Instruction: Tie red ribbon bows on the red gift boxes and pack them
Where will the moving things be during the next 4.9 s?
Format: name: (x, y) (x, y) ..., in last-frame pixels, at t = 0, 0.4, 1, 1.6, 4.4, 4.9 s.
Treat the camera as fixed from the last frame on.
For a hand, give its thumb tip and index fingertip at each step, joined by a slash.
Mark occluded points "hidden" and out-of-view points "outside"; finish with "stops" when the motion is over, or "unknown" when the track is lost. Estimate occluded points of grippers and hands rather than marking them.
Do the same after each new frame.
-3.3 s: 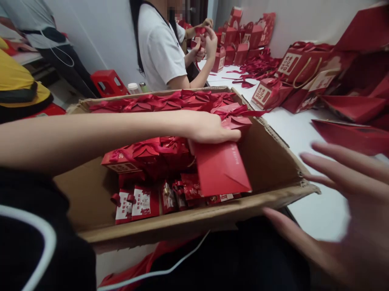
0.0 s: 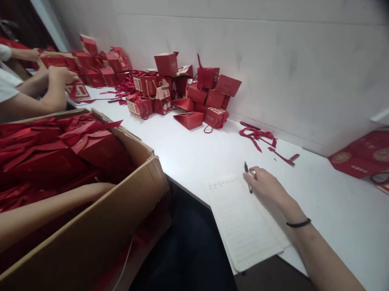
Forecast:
black and clear pen: (248, 177) (255, 173) (255, 178) (251, 179) hidden hidden
right hand: (246, 173)/(247, 172) (251, 172)/(244, 167) (231, 170)/(230, 177) (228, 178)/(238, 187) (181, 124)/(196, 110) (194, 130)/(206, 117)

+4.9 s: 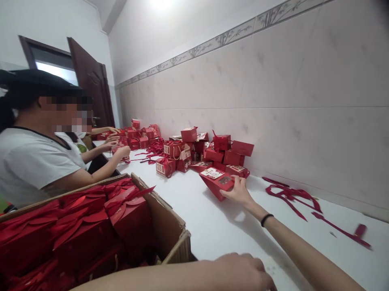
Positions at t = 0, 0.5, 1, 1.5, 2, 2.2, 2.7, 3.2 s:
red gift box with white couple print and gold loop: (218, 183) (270, 227) (283, 247) (293, 267) (308, 279) (322, 284) outside outside
right hand: (221, 192)/(231, 177) (274, 277)/(290, 247) (270, 215)/(265, 206) (273, 221)/(260, 218) (285, 217)/(274, 211) (292, 220)/(282, 213) (296, 249)/(299, 252) (293, 252)/(298, 268)

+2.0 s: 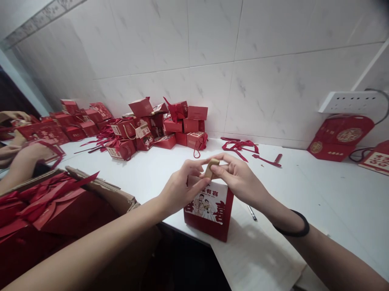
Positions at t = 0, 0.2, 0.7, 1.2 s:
red gift box with white couple print and gold loop: (209, 208) (214, 209) (214, 213) (215, 214)
left hand: (206, 180)/(205, 172) (206, 184)/(215, 183) (203, 188)/(224, 181) (205, 187)/(224, 178)
right hand: (211, 165)/(205, 163) (216, 165)/(210, 163) (222, 187)/(224, 188) (221, 190)/(225, 199)

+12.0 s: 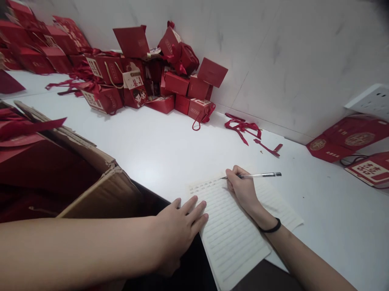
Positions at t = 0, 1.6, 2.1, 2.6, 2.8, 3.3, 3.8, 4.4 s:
black and clear pen: (252, 175) (224, 177) stops
small red gift box with ribbon bow and cord handle: (201, 111) (201, 111) (197, 110) (199, 128) (190, 140) (194, 148) (200, 144) (199, 156)
left hand: (177, 265)/(208, 216) (171, 176)/(174, 153) (172, 178)/(175, 153) (172, 156)/(170, 139) (182, 158)/(182, 122) (188, 149)/(184, 126) (185, 157)/(195, 133) (193, 150)/(191, 141)
right hand: (226, 170)/(236, 181) (199, 122)/(207, 111) (196, 109)/(212, 97) (195, 131)/(199, 100) (187, 152)/(182, 114) (207, 148)/(207, 128) (213, 147)/(214, 141) (207, 143)/(207, 133)

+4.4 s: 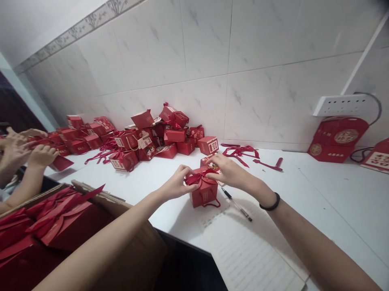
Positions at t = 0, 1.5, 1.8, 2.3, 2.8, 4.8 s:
small red gift box with ribbon bow and cord handle: (204, 188) (203, 191) (202, 196) (209, 186) (210, 189) (207, 197)
left hand: (198, 184)/(195, 177) (196, 187)/(198, 181) (191, 183)/(196, 179) (203, 180)/(201, 181) (199, 183)/(200, 186) (202, 183)/(201, 185)
right hand: (207, 175)/(205, 168) (212, 181)/(212, 184) (210, 184)/(206, 187) (198, 194)/(194, 199) (198, 197)/(194, 203) (221, 186)/(232, 192)

